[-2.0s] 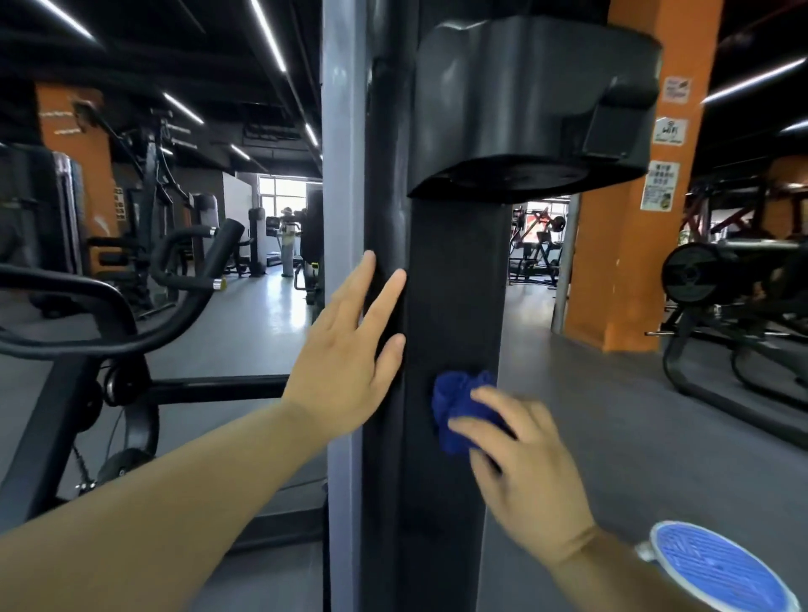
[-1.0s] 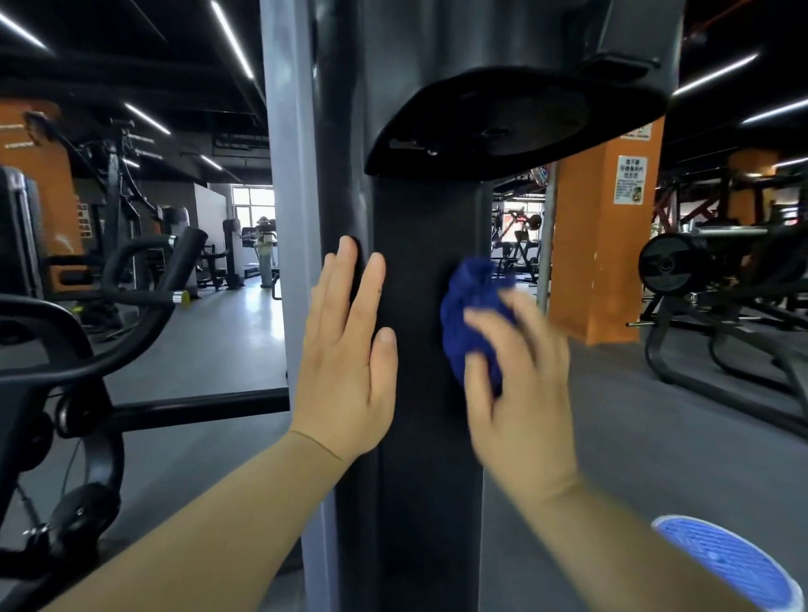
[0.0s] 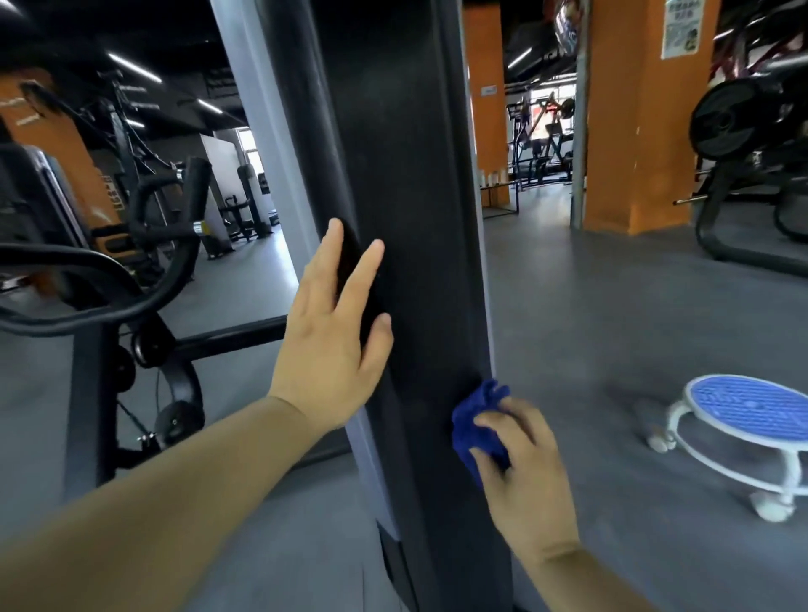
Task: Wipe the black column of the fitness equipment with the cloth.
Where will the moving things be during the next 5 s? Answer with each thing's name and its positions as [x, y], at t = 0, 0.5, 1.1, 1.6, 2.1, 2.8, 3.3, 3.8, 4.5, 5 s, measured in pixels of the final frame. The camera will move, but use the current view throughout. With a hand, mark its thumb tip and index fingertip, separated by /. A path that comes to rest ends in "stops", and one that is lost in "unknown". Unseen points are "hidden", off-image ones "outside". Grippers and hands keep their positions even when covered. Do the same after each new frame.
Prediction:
blue cleaning cloth: [480, 427] [476, 128] [476, 104] [468, 82] [469, 134] [484, 237] [497, 351] [503, 448] [514, 499] [512, 526]
left hand: [383, 310]/[374, 240] [400, 133]/[417, 91] [401, 147]/[427, 88] [401, 150]/[428, 91] [407, 186]/[436, 127] [426, 260]/[457, 217] [446, 367]/[476, 333] [457, 419]/[481, 384] [468, 463]/[485, 428] [470, 485]/[489, 449]
right hand: [476, 453]/[469, 420] [477, 138]/[483, 78] [477, 121]/[481, 53] [477, 106]/[468, 36] [484, 163]/[469, 103] [492, 263]/[493, 210] [495, 379]/[503, 331] [503, 470]/[511, 425] [513, 516]/[521, 487] [507, 547]/[517, 519]

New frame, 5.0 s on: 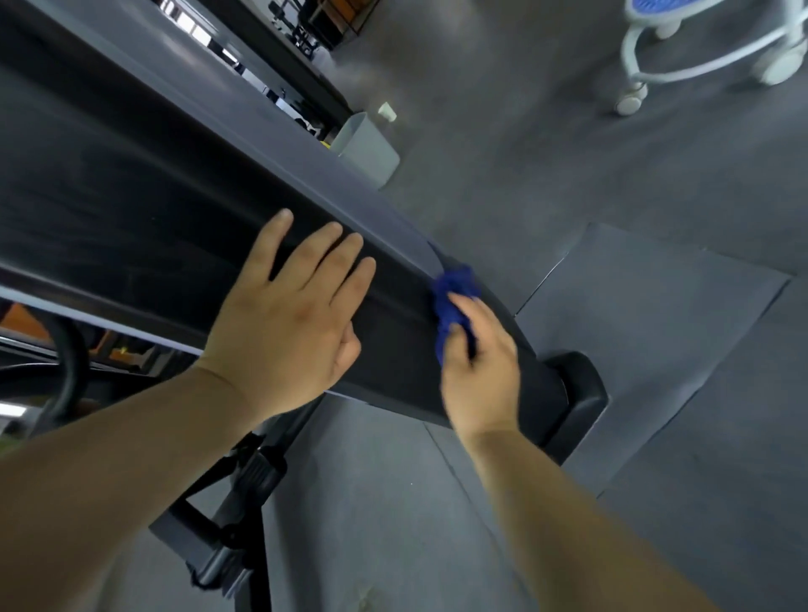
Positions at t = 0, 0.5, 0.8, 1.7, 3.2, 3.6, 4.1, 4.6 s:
blue cleaning cloth: [454, 307] [508, 335] [531, 362] [558, 390] [205, 274] [163, 256] [218, 283] [369, 337]
left hand: [343, 307]/[347, 251] [426, 364]/[430, 311] [448, 371]/[452, 319] [478, 383]/[480, 332] outside outside [145, 254]/[152, 161] [272, 303]/[288, 210]
right hand: [460, 330]/[457, 295] [519, 342]/[512, 313] [539, 371]/[521, 340] [564, 397]/[552, 362] [207, 322]/[193, 265] [158, 267]/[156, 189] [223, 301]/[207, 235] [365, 364]/[374, 312]

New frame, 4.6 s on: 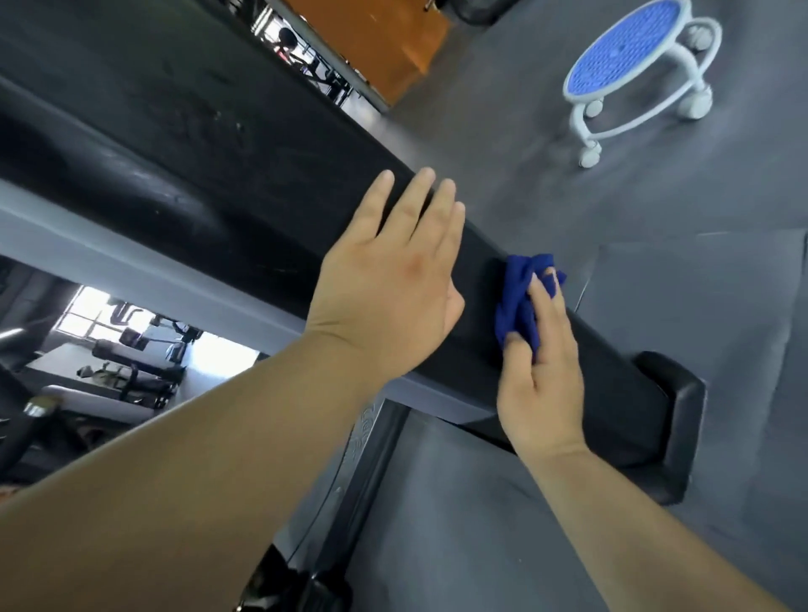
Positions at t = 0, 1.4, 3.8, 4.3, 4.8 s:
blue cleaning cloth: [523, 300] [659, 423] [208, 332] [337, 337] [363, 374]
left hand: [448, 265]/[441, 191] [587, 368]/[580, 331] [234, 300]/[154, 311] [364, 304]/[308, 309] [380, 351]/[336, 363]
right hand: [519, 336]/[528, 269] [660, 435]/[662, 399] [148, 291]/[125, 296] [195, 305]/[173, 296] [211, 335]/[195, 320]

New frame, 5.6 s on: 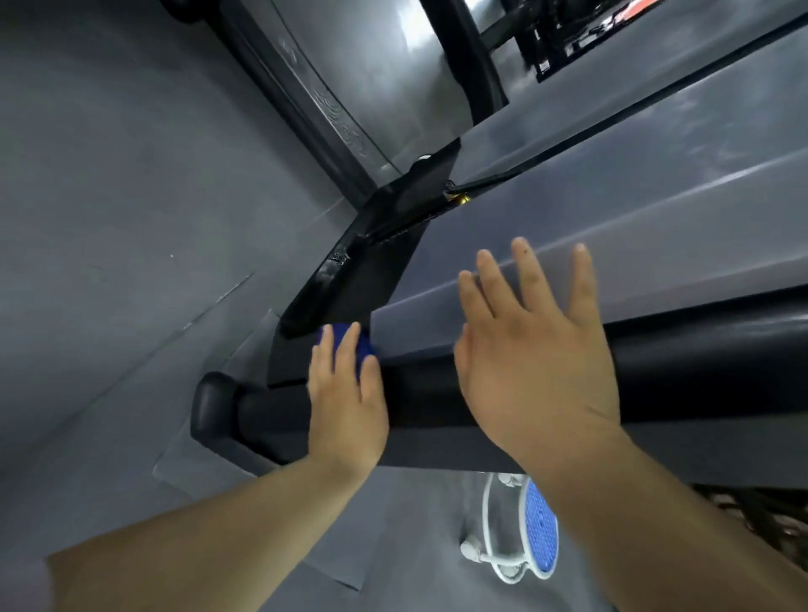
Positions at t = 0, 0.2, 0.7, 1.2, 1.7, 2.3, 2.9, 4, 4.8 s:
blue cleaning cloth: [346, 347] [375, 362] [350, 352] [284, 398] [240, 415] [196, 398] [209, 497] [287, 482] [262, 480]
left hand: [364, 350]/[355, 313] [383, 391]/[386, 338] [356, 380]/[361, 327] [289, 419]/[289, 369] [229, 442]/[239, 386] [198, 393]/[208, 385] [187, 462]/[212, 455] [190, 463]/[227, 438] [190, 451]/[237, 440]
right hand: [475, 327]/[486, 277] [463, 323]/[477, 274] [407, 339]/[432, 288] [369, 354]/[385, 286] [362, 350]/[379, 296] [303, 382]/[324, 343] [218, 500]/[231, 481] [262, 481]/[295, 453] [264, 474]/[264, 467]

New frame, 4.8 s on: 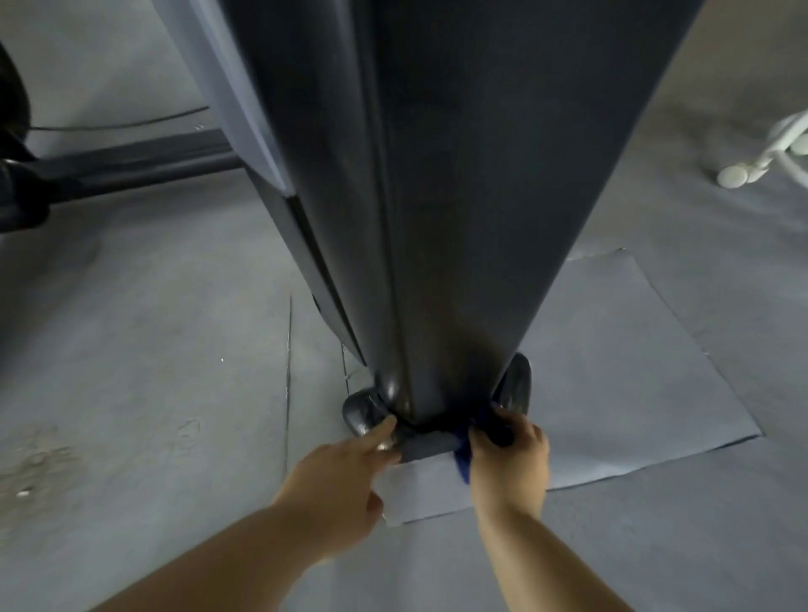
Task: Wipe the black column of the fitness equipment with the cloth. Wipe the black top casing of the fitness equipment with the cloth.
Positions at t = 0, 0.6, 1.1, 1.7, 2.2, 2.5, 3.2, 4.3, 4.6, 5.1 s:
blue cleaning cloth: [482, 442] [386, 426] [375, 470] [406, 483] outside hidden hidden hidden hidden hidden
left hand: [379, 485]/[415, 431] [380, 417]/[375, 402] [376, 475]/[382, 453] [392, 482]/[407, 465] outside unknown
right hand: [476, 435]/[471, 428] [500, 429]/[493, 396] [460, 457]/[497, 383] [489, 461]/[497, 381] outside unknown

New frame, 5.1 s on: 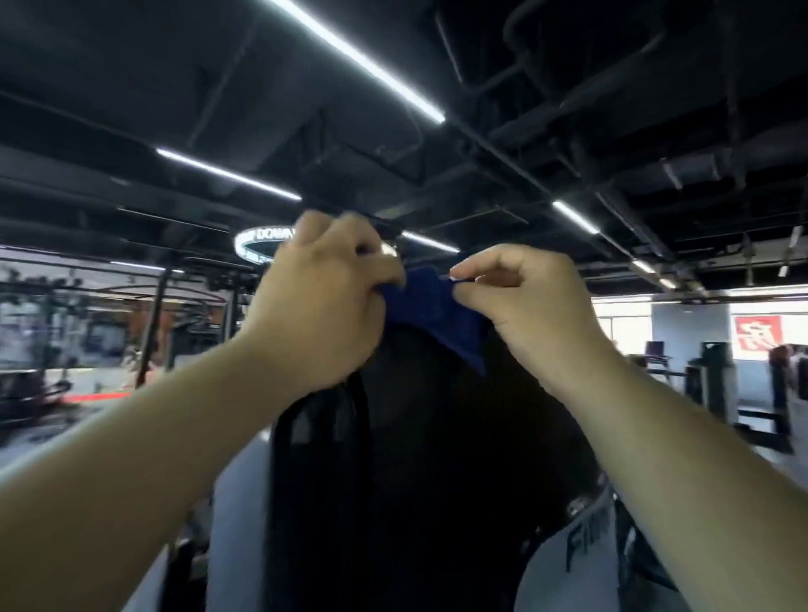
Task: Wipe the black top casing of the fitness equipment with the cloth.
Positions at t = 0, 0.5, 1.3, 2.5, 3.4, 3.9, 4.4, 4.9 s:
blue cleaning cloth: [432, 313] [383, 329] [379, 349] [475, 309] [543, 317] [559, 319] [564, 305] [580, 292]
left hand: [376, 288]/[397, 275] [424, 363]/[414, 317] [453, 387]/[427, 330] [528, 293]/[482, 263] [525, 279]/[510, 242] [525, 323]/[485, 282] [527, 327]/[485, 282] [583, 327]/[543, 284]
right hand: [458, 288]/[451, 273] [484, 283]/[460, 266] [501, 311]/[476, 266] [569, 313]/[535, 271] [561, 322]/[540, 298] [560, 310]/[544, 298] [571, 292]/[554, 275] [587, 282]/[569, 276]

